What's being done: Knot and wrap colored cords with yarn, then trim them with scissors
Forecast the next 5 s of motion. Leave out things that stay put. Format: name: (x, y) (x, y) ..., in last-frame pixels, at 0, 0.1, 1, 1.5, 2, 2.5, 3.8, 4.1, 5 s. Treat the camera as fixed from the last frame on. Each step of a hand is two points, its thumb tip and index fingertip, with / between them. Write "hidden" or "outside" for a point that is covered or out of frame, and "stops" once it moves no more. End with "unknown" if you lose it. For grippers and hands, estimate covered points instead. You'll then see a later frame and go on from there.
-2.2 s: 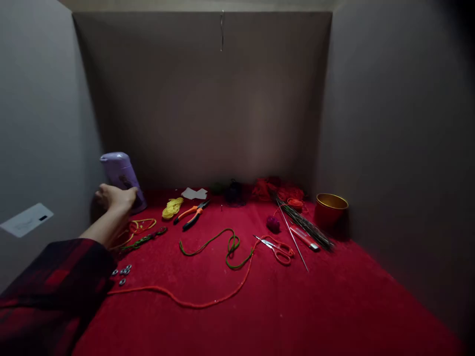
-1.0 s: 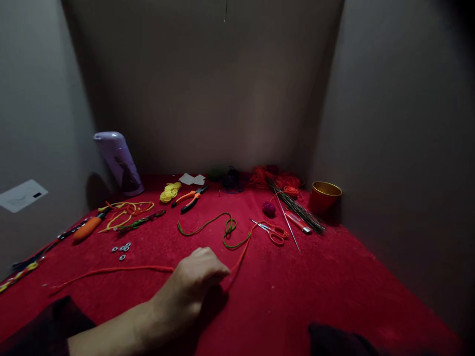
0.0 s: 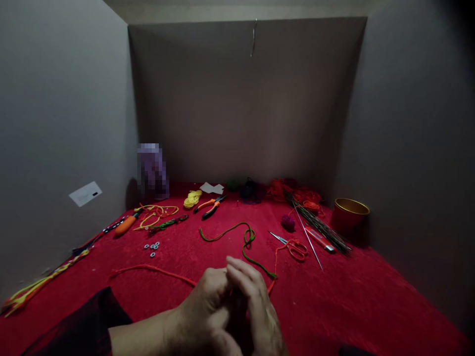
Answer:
red-orange cord: (186, 280) (182, 278) (229, 236) (215, 222) (212, 225) (214, 222) (207, 218) (200, 213) (196, 219)
left hand: (249, 295)/(252, 304) (245, 281)/(249, 285) (230, 175)/(233, 168) (202, 162)/(206, 157) (186, 172)/(199, 173) (193, 168)/(196, 161) (188, 155)/(185, 155) (179, 155)/(174, 152) (167, 152)/(163, 148)
right hand: (217, 332)/(232, 270) (226, 301)/(239, 255) (223, 278)/(213, 295) (223, 276)/(212, 310) (227, 272)/(224, 304) (229, 270)/(224, 305) (230, 274)/(230, 296) (231, 272)/(233, 296) (231, 294)/(237, 312)

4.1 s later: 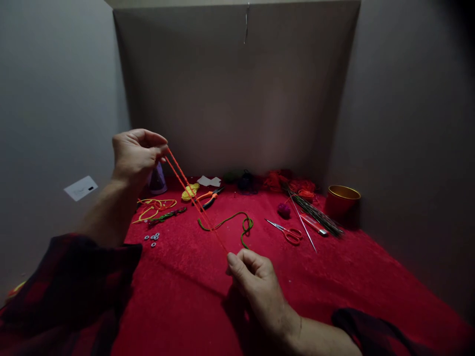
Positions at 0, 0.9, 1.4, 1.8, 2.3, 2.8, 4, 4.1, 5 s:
red-orange cord: (197, 204) (193, 210) (193, 216) (198, 229) (251, 302) (260, 287) stops
red cup with gold rim: (342, 202) (342, 202) (342, 202) (342, 202) (342, 202) hidden (337, 179) (334, 175) (278, 205)
left hand: (173, 145)/(168, 142) (161, 143)/(157, 139) (175, 146)/(170, 143) (191, 153)/(191, 147) (251, 252)/(257, 252) (246, 257)/(251, 260) stops
right hand: (229, 254)/(231, 276) (230, 274)/(235, 289) (221, 291)/(221, 305) outside (270, 231)/(259, 245) (326, 184)/(325, 188) (341, 182)/(338, 185) (335, 183)/(332, 186) (294, 213)/(288, 218)

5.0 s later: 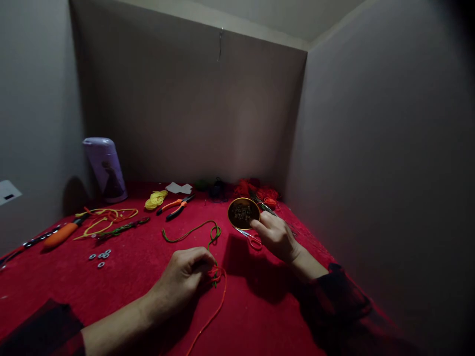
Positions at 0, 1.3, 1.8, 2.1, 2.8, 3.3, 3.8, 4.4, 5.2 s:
red cup with gold rim: (243, 215) (296, 206) stops
bundle of dark green stems: (266, 208) (268, 210) (269, 209) (271, 203) (274, 198) (269, 204) (270, 211) (270, 212) (277, 222)
right hand: (257, 223)/(252, 227) (277, 204)/(278, 204) (276, 214)/(275, 215) (276, 211)/(277, 213) (279, 208)/(278, 206) (276, 212)/(275, 210) (280, 219)/(277, 219) (284, 223)/(281, 223) (251, 214)/(247, 216)

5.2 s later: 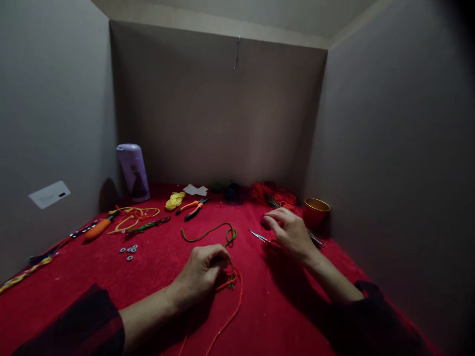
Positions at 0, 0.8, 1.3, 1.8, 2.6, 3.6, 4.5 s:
red-orange cord: (240, 300) (235, 317) (218, 251) (204, 235) (175, 229) (169, 244) (184, 304)
left hand: (224, 263)/(231, 265) (214, 233)/(216, 231) (187, 209)/(190, 205) (166, 196)/(167, 191) (130, 186)/(128, 182) (119, 201)/(124, 197) (199, 235)/(197, 229)
right hand: (268, 217)/(264, 218) (222, 253)/(215, 270) (222, 257)/(226, 272) (224, 257)/(227, 271) (218, 273)/(217, 282) (219, 298)/(223, 313) (234, 265)/(224, 276)

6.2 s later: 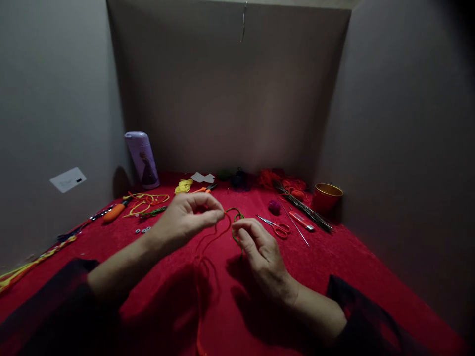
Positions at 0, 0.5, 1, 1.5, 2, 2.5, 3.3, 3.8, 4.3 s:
red-orange cord: (197, 269) (215, 231) (200, 244) (199, 264) (198, 263) (199, 264) (196, 257) (210, 226) (241, 169)
green cord: (237, 213) (237, 213) (237, 213) (237, 213) (234, 213) (238, 220) (233, 234) (237, 230) (253, 172)
left hand: (226, 217)/(226, 222) (205, 162)/(204, 165) (189, 175)/(187, 177) (189, 194)/(190, 198) (206, 191)/(203, 195) (214, 192)/(210, 195) (210, 195)/(207, 199) (228, 185)/(234, 189) (201, 171)/(197, 181)
right hand: (241, 233)/(233, 228) (215, 282)/(205, 279) (212, 324)/(232, 323) (247, 248)/(235, 254) (239, 239)/(239, 245) (219, 274)/(214, 286) (210, 301)/(206, 301) (246, 192)/(241, 193) unknown

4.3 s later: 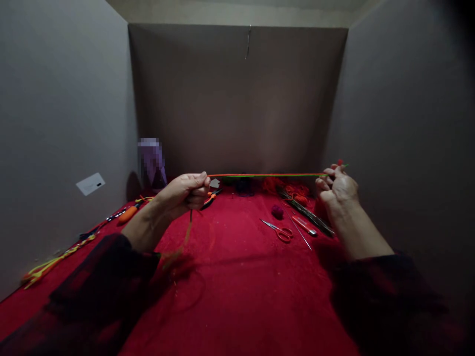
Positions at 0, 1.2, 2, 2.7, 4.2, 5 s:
red-orange cord: (245, 175) (253, 191) (257, 201) (260, 224) (262, 221) (244, 229)
green cord: (256, 178) (261, 192) (265, 201) (254, 223) (266, 220) (252, 233)
left hand: (209, 177)/(205, 186) (184, 190)/(180, 192) (186, 196)/(181, 199) (214, 210)/(217, 209) (248, 223)/(250, 221) (226, 201)/(226, 205)

